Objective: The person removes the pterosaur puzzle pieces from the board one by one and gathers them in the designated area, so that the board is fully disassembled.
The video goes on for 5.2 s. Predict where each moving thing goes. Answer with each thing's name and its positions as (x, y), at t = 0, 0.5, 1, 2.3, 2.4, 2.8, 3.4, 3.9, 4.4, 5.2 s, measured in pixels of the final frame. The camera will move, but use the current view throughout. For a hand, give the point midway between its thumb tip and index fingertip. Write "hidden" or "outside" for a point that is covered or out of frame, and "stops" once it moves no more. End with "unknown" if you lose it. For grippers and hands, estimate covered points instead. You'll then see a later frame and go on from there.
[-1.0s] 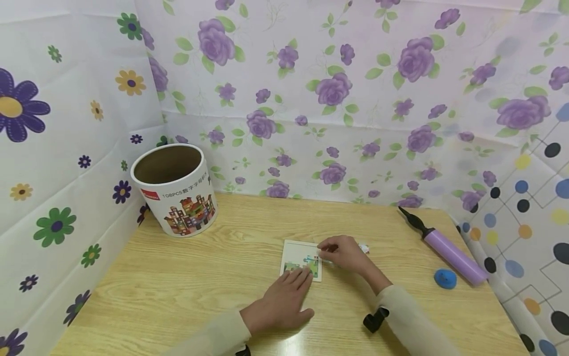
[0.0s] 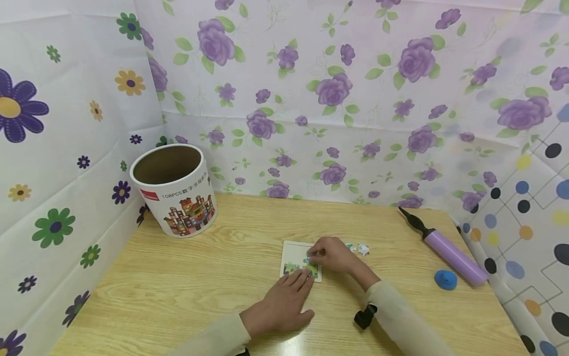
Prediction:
white and teal puzzle piece: (310, 261) (310, 261) (311, 260) (349, 257) (353, 257) (365, 262) stops
right hand: (304, 255) (305, 256) (305, 253) (345, 249) (349, 250) (360, 253) (358, 257) (355, 255) (332, 254) (298, 253)

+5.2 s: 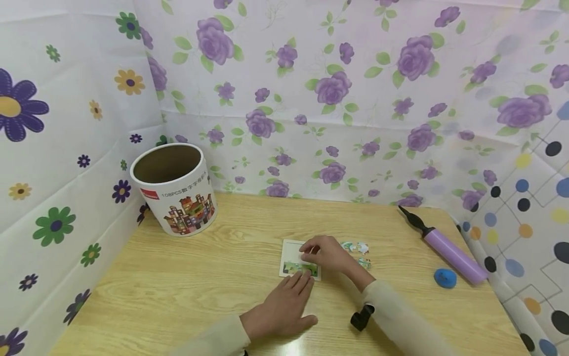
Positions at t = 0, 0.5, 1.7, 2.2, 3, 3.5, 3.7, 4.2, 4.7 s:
green puzzle piece with dark corner: (289, 267) (288, 267) (292, 264) (312, 258) (333, 272) (333, 276) stops
right hand: (297, 252) (287, 256) (289, 253) (308, 247) (328, 262) (329, 266) (328, 267) (321, 259) (306, 257)

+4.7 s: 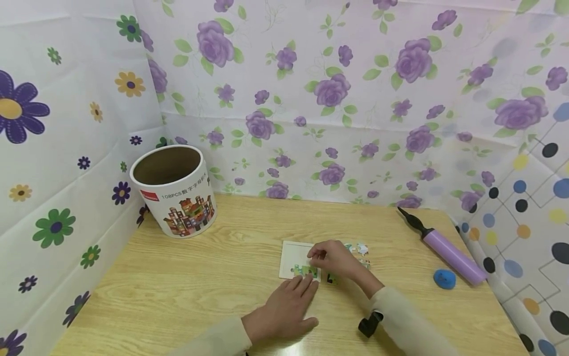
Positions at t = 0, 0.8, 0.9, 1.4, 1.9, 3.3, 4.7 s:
light green puzzle piece: (300, 270) (299, 271) (299, 271) (299, 270) (302, 267) (348, 277) (349, 280)
right hand: (305, 258) (293, 263) (293, 264) (293, 264) (296, 256) (342, 268) (316, 259)

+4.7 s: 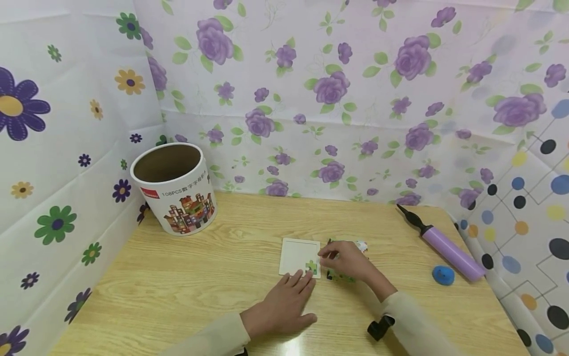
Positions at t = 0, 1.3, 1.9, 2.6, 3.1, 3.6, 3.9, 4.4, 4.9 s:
green leafy corner puzzle piece: (312, 267) (312, 267) (313, 266) (332, 265) (355, 272) (368, 277) stops
right hand: (315, 256) (307, 263) (309, 257) (330, 253) (351, 260) (364, 266) stops

